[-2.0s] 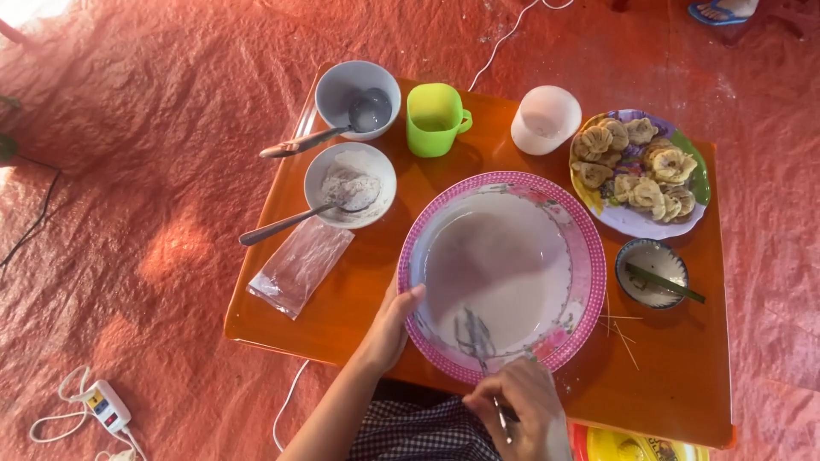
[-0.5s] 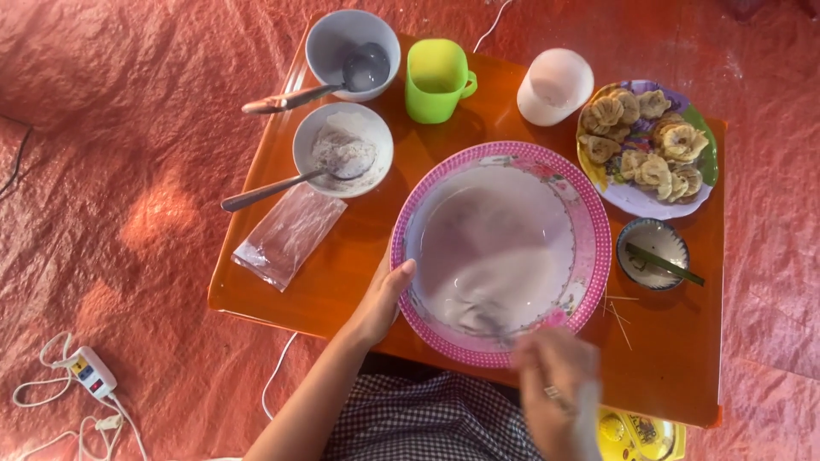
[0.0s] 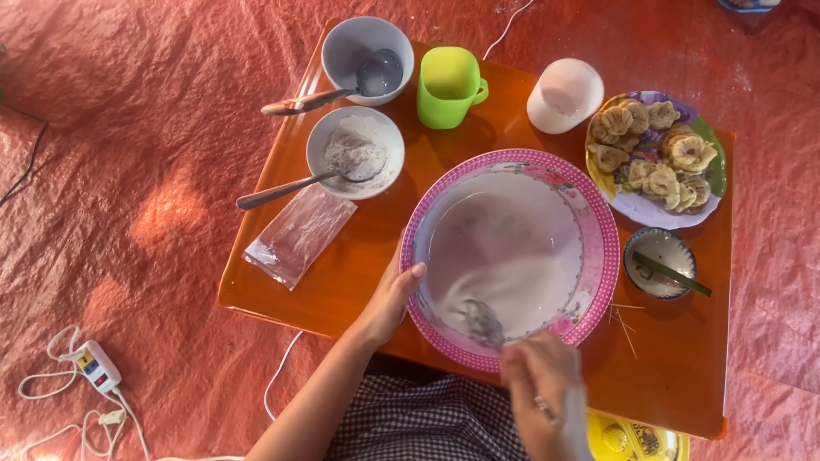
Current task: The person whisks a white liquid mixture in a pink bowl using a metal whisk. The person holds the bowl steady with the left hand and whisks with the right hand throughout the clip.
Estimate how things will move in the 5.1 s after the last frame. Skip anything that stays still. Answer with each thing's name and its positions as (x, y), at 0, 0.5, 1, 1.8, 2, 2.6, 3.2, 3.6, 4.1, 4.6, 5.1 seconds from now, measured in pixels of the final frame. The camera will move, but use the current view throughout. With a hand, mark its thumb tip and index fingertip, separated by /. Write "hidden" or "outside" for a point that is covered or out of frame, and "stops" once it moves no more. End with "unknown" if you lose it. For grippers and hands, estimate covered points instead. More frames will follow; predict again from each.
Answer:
metal whisk: (502, 348) (504, 358) (518, 351) (511, 363) (555, 336) (514, 360) (620, 340) (631, 349) (625, 349) (550, 274) (629, 277)
left hand: (422, 262)/(426, 218) (424, 265)/(421, 218) (425, 269)/(426, 220) (428, 270)/(432, 222) stops
right hand: (513, 357)/(508, 380) (504, 356)/(511, 390) (519, 355)/(511, 369) (514, 367)/(510, 393) (541, 346)/(533, 357) (513, 363)/(509, 373) (660, 337)/(625, 375) (699, 338)/(666, 382) (696, 332)/(665, 373) (574, 267)/(547, 300) (690, 287)/(641, 304)

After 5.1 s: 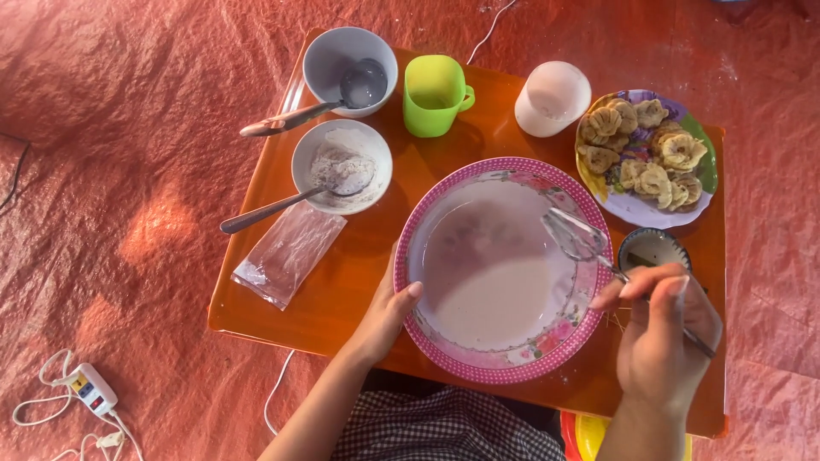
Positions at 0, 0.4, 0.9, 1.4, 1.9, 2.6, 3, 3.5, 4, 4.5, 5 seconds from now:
metal whisk: (618, 273) (551, 331) (525, 352) (535, 335) (561, 320) (504, 308) (553, 317) (584, 310) (602, 302) (599, 293) (580, 284)
right hand: (677, 280)/(631, 299) (549, 346)/(538, 359) (528, 356)/(525, 375) (537, 341)/(532, 352) (563, 319)/(555, 335) (512, 307)/(502, 317) (558, 320)/(550, 329) (591, 308)/(578, 325) (612, 291)/(598, 316) (619, 284)/(597, 309) (602, 285)/(583, 298)

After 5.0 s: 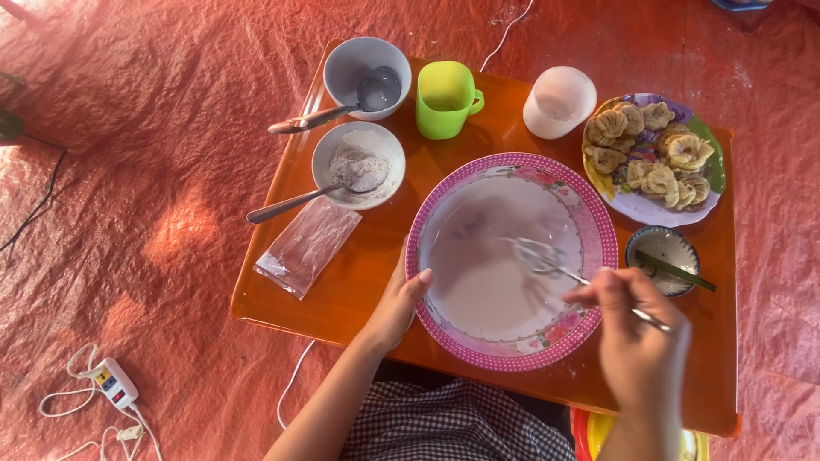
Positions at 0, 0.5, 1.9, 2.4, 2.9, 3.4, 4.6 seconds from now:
metal whisk: (583, 280) (568, 293) (593, 302) (557, 303) (564, 280) (594, 286) (566, 310)
right hand: (604, 281)/(586, 294) (588, 292)/(566, 306) (589, 306)/(583, 314) (577, 299)/(562, 305) (573, 284)/(563, 288) (618, 291)/(596, 296) (576, 307)/(560, 319)

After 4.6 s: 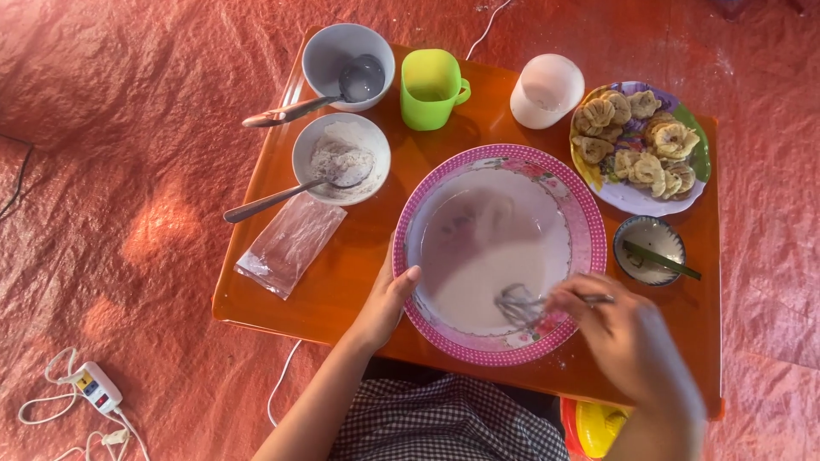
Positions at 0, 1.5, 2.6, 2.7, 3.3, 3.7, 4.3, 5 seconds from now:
metal whisk: (551, 301) (590, 235) (589, 222) (585, 261) (565, 256) (569, 263) (562, 260) (516, 264)
right hand: (560, 298)/(545, 310) (616, 234)/(591, 249) (624, 217)/(592, 230) (618, 255)/(591, 272) (581, 267)/(563, 269) (581, 261)/(564, 266) (580, 268)/(562, 269) (526, 277)/(514, 275)

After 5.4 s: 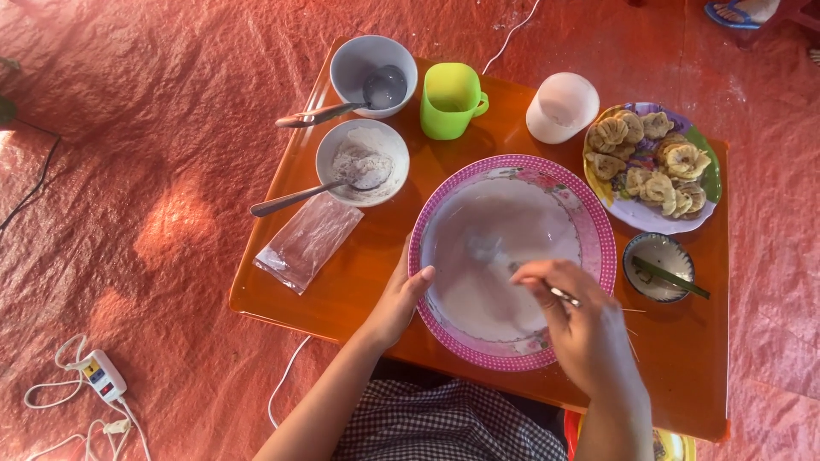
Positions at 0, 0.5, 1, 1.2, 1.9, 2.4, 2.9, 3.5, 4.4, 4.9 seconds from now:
metal whisk: (520, 270) (542, 268) (539, 296) (518, 259) (507, 299) (557, 253) (560, 290) (531, 267) (573, 272) (586, 311)
right hand: (531, 286)/(517, 284) (558, 278)/(543, 280) (551, 303)/(534, 307) (535, 272)/(519, 274) (515, 307)/(497, 310) (580, 258)/(554, 266) (580, 288)/(561, 305) (559, 279)/(534, 285) (585, 284)/(576, 284) (600, 317)/(585, 317)

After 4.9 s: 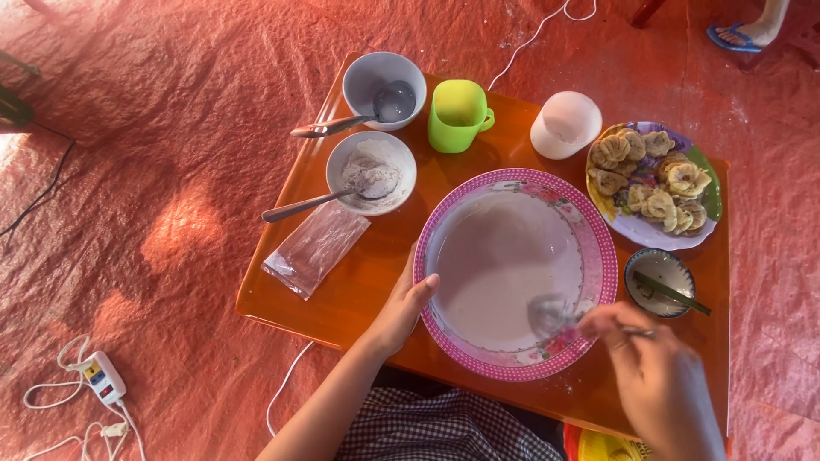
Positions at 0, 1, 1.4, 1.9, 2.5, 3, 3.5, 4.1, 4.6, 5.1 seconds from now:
metal whisk: (584, 323) (594, 288) (596, 308) (578, 281) (590, 297) (537, 286) (567, 250) (593, 254) (604, 262) (605, 276)
left hand: (435, 273)/(439, 232) (436, 273)/(438, 232) (435, 274)/(439, 232) (437, 273)/(440, 231) (437, 274)/(439, 232) (439, 275)/(441, 232) (439, 271)/(429, 226) (436, 270)/(440, 232) (435, 273)/(451, 238) (432, 270)/(452, 241)
right hand: (598, 329)/(583, 329) (620, 295)/(593, 298) (613, 303)/(593, 313) (603, 286)/(576, 294) (621, 290)/(586, 309) (556, 290)/(537, 297) (593, 243)/(563, 261) (652, 242)/(605, 255) (657, 258)/(618, 267) (660, 284)/(630, 284)

